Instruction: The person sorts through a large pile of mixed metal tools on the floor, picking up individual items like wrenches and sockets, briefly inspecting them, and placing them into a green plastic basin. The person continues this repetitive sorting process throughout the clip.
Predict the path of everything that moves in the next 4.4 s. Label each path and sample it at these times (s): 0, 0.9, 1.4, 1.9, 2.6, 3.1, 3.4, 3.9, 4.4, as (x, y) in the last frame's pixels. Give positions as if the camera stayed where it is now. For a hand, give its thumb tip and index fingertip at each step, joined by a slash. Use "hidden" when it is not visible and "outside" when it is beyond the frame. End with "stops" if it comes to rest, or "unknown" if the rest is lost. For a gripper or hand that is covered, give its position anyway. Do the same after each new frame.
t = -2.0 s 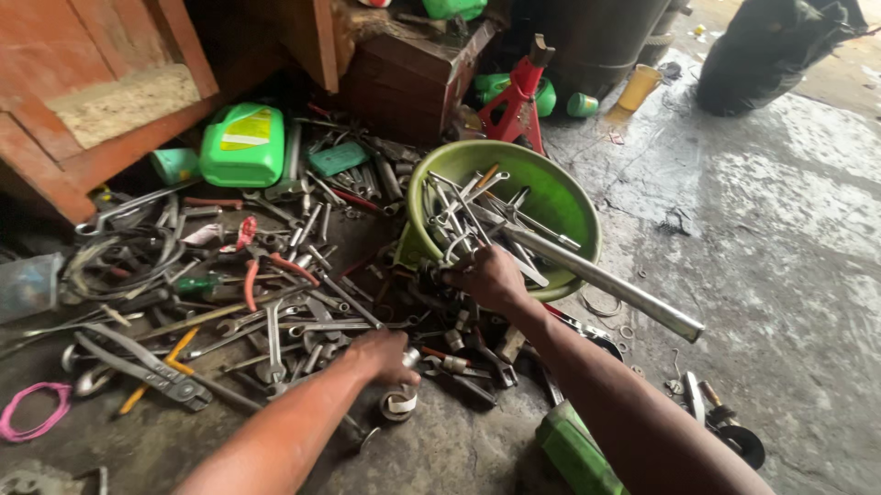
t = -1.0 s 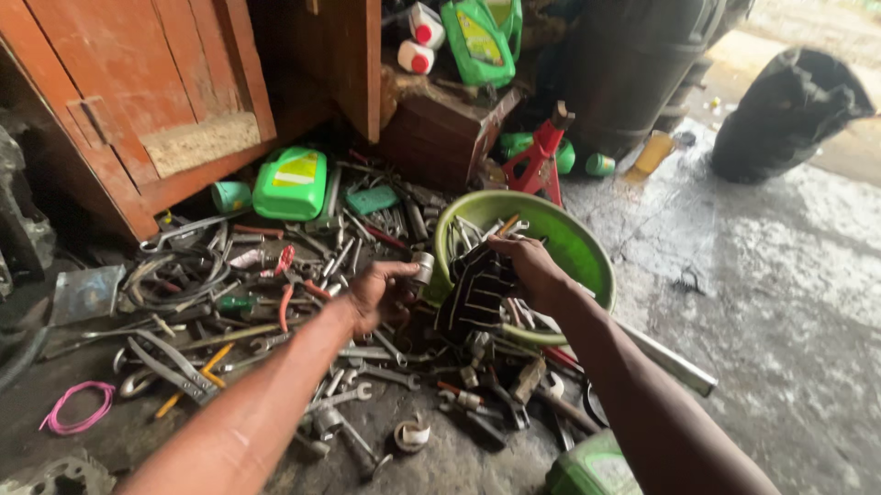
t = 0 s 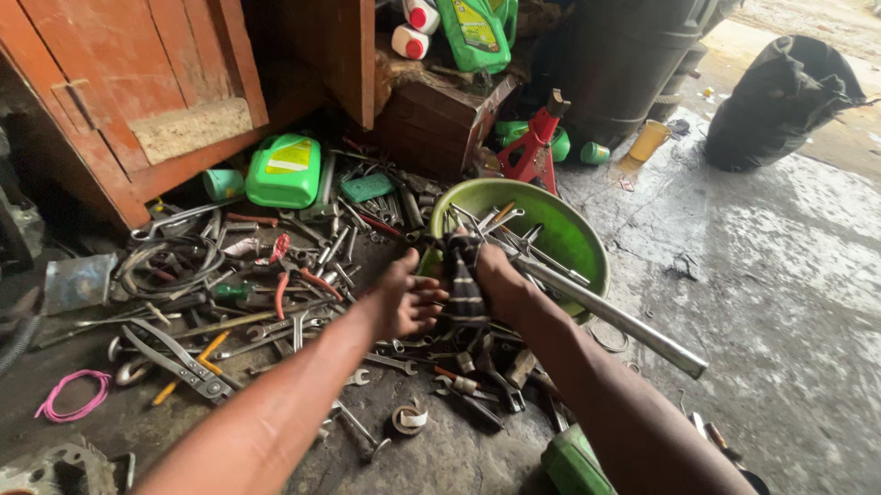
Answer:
dark striped rag: (464, 282) (468, 291) (465, 282) (479, 277) (460, 295) (493, 275) (464, 290) (441, 287) (444, 253)
chrome socket: hidden hidden hidden hidden hidden (446, 277) (423, 268) (432, 259) hidden
left hand: (412, 253)/(432, 283) (446, 238)/(490, 259) (434, 220)/(472, 234) (446, 221)/(479, 233) (445, 219)/(474, 240) (447, 254)/(459, 265) (411, 241)/(424, 273) (426, 235)/(435, 266) (456, 281)/(441, 254)
right hand: (466, 232)/(448, 255) (467, 237)/(478, 273) (452, 243)/(466, 254) (488, 215)/(498, 247) (464, 233)/(470, 270) (522, 214)/(500, 235) (490, 228)/(467, 248) (456, 279)/(432, 269) (469, 218)/(448, 232)

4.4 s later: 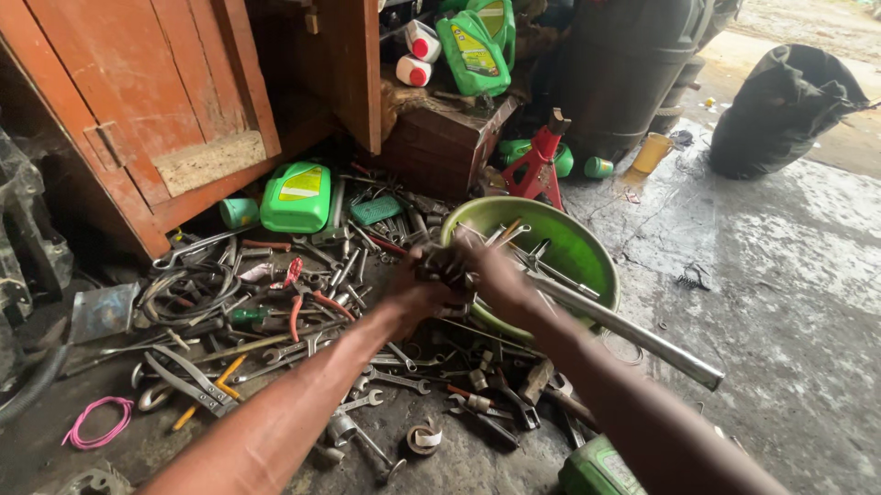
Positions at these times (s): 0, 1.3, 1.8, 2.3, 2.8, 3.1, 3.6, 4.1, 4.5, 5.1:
dark striped rag: (443, 267) (545, 343) (523, 306) (517, 320) (500, 317) (499, 314) (495, 324) (508, 322) (476, 308) (458, 322)
small steel socket: (478, 380) (478, 380) (478, 380) (455, 347) (429, 310) (408, 278) (443, 292) (469, 305) (447, 279) hidden
left hand: (455, 294)/(440, 268) (455, 282)/(459, 284) (454, 346)/(454, 337) (476, 382)/(478, 339) (433, 315)/(422, 284) (412, 285)/(396, 248) (442, 303)/(439, 261) (469, 314)/(466, 272) (451, 299)/(454, 247) (442, 300)/(450, 256)
right hand: (466, 232)/(446, 247) (545, 320)/(545, 321) (518, 292)/(517, 297) (522, 292)/(518, 293) (510, 296)/(505, 295) (493, 292)/(497, 292) (502, 295)/(500, 305) (494, 292)/(495, 294) (470, 273)/(462, 261) (434, 269)/(428, 268)

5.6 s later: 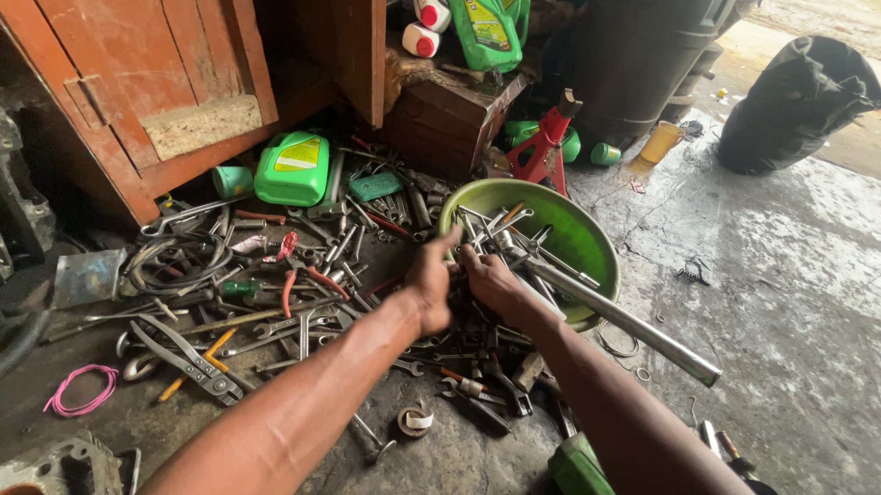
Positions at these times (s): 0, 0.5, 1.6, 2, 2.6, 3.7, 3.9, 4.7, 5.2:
dark striped rag: (465, 300) (469, 290) (451, 285) (455, 286) (461, 269) (504, 223) (446, 287) (540, 290) (584, 336)
small steel socket: hidden hidden hidden hidden hidden (415, 258) (422, 260) (467, 263) (521, 295)
left hand: (452, 230)/(469, 257) (461, 239)/(481, 247) (419, 223)/(436, 258) (433, 230)/(437, 245) (439, 210)/(443, 228) (421, 247)/(393, 266) (432, 246)/(411, 269) (478, 265)/(462, 264) (521, 303)/(522, 296)
right hand: (465, 249)/(461, 281) (472, 244)/(483, 265) (456, 245)/(452, 240) (453, 246)/(450, 231) (465, 221)/(461, 192) (502, 218)/(490, 202) (452, 277)/(434, 255) (532, 274)/(537, 283) (570, 314)/(575, 314)

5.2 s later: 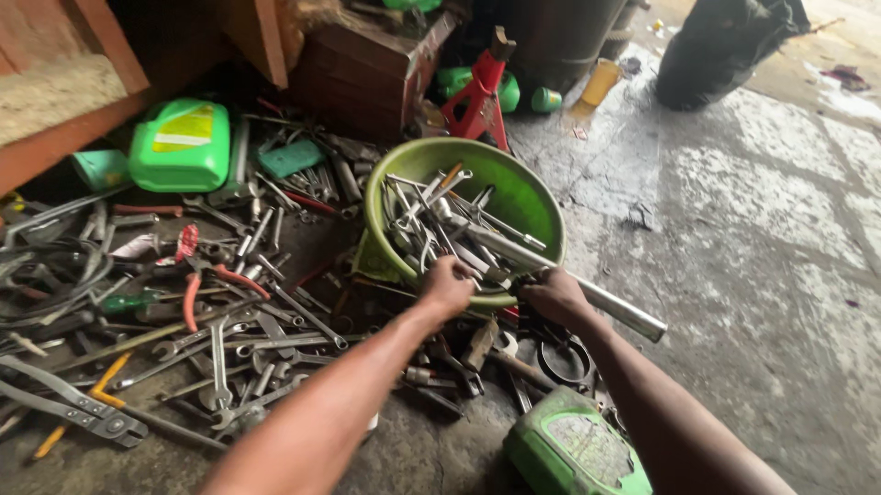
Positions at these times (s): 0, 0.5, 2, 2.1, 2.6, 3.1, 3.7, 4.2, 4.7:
dark striped rag: (537, 313) (425, 296) (409, 291) (407, 278) (400, 252) (389, 187) (399, 261) (395, 261) (406, 204)
long double-ended ring wrench: (303, 312) (315, 327) (300, 304) (308, 305) (375, 317) (359, 235) (362, 194) (374, 213) (400, 243)
left hand: (468, 285)/(468, 277) (314, 325)/(317, 314) (313, 286)/(315, 280) (323, 280)/(324, 273) (386, 263)/(403, 272) (275, 222)/(374, 233) (400, 201)/(389, 196) (363, 266)/(357, 251) (389, 287)/(413, 295)
right hand: (521, 292)/(526, 291) (412, 277)/(426, 276) (408, 262)/(416, 275) (415, 240)/(414, 259) (402, 192)/(392, 221) (422, 132)/(390, 151) (410, 193)/(385, 203) (386, 205)/(376, 224) (418, 162)/(409, 182)

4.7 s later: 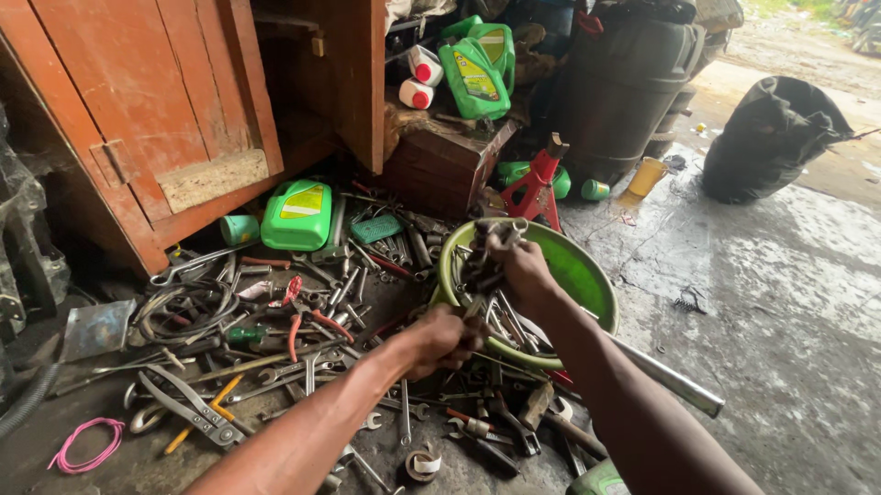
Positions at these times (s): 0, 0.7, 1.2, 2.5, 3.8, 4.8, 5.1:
dark striped rag: (485, 261) (511, 254) (485, 273) (474, 287) (477, 261) (432, 295) (456, 312)
long double-ended ring wrench: (489, 282) (494, 297) (485, 297) (449, 289) (442, 287) (425, 276) (435, 302)
left hand: (466, 325)/(485, 333) (463, 279)/(493, 321) (426, 277)/(472, 305) (443, 323)/(458, 287) (437, 314)/(448, 297) (423, 263)/(421, 272) (408, 281)/(402, 280)
right hand: (496, 230)/(487, 245) (562, 211)/(511, 229) (504, 226)/(520, 215) (487, 259)/(475, 270) (483, 246)/(482, 233) (423, 292)/(442, 290) (445, 302)/(461, 301)

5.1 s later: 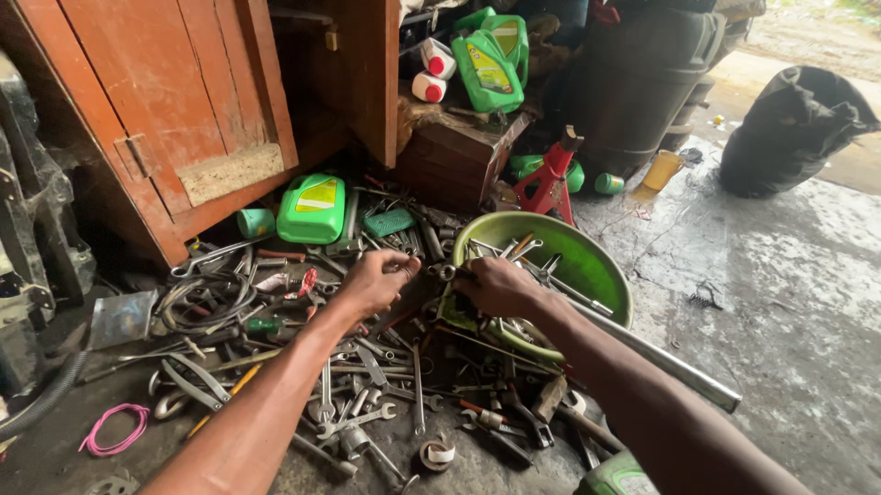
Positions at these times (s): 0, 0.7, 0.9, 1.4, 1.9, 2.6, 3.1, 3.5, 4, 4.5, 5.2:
dark striped rag: (465, 296) (484, 313) (483, 305) (462, 276) (426, 287) (419, 314) (430, 299) (433, 290) (432, 297) stops
long double-ended ring wrench: (445, 286) (429, 278) (425, 278) (392, 274) (382, 278) (384, 302) (391, 299) (408, 327) (396, 331) (404, 328) (413, 288)
left hand: (418, 265)/(411, 265) (369, 258)/(379, 257) (379, 268)/(380, 259) (399, 280)/(402, 301) (409, 280)/(411, 281) (410, 282)/(404, 302) (391, 271)/(403, 308) (419, 281)/(414, 309) (411, 278)/(411, 312) (413, 277)/(419, 310) (410, 278)/(407, 276)
right hand: (454, 286)/(471, 286) (467, 300)/(483, 305) (471, 294)/(483, 300) (470, 258)/(461, 242) (438, 268)/(437, 270) (416, 304)/(415, 284) (448, 258)/(444, 263) (438, 254)/(440, 254) (440, 263)/(435, 253) (439, 270)/(441, 259) (443, 277)/(444, 249)

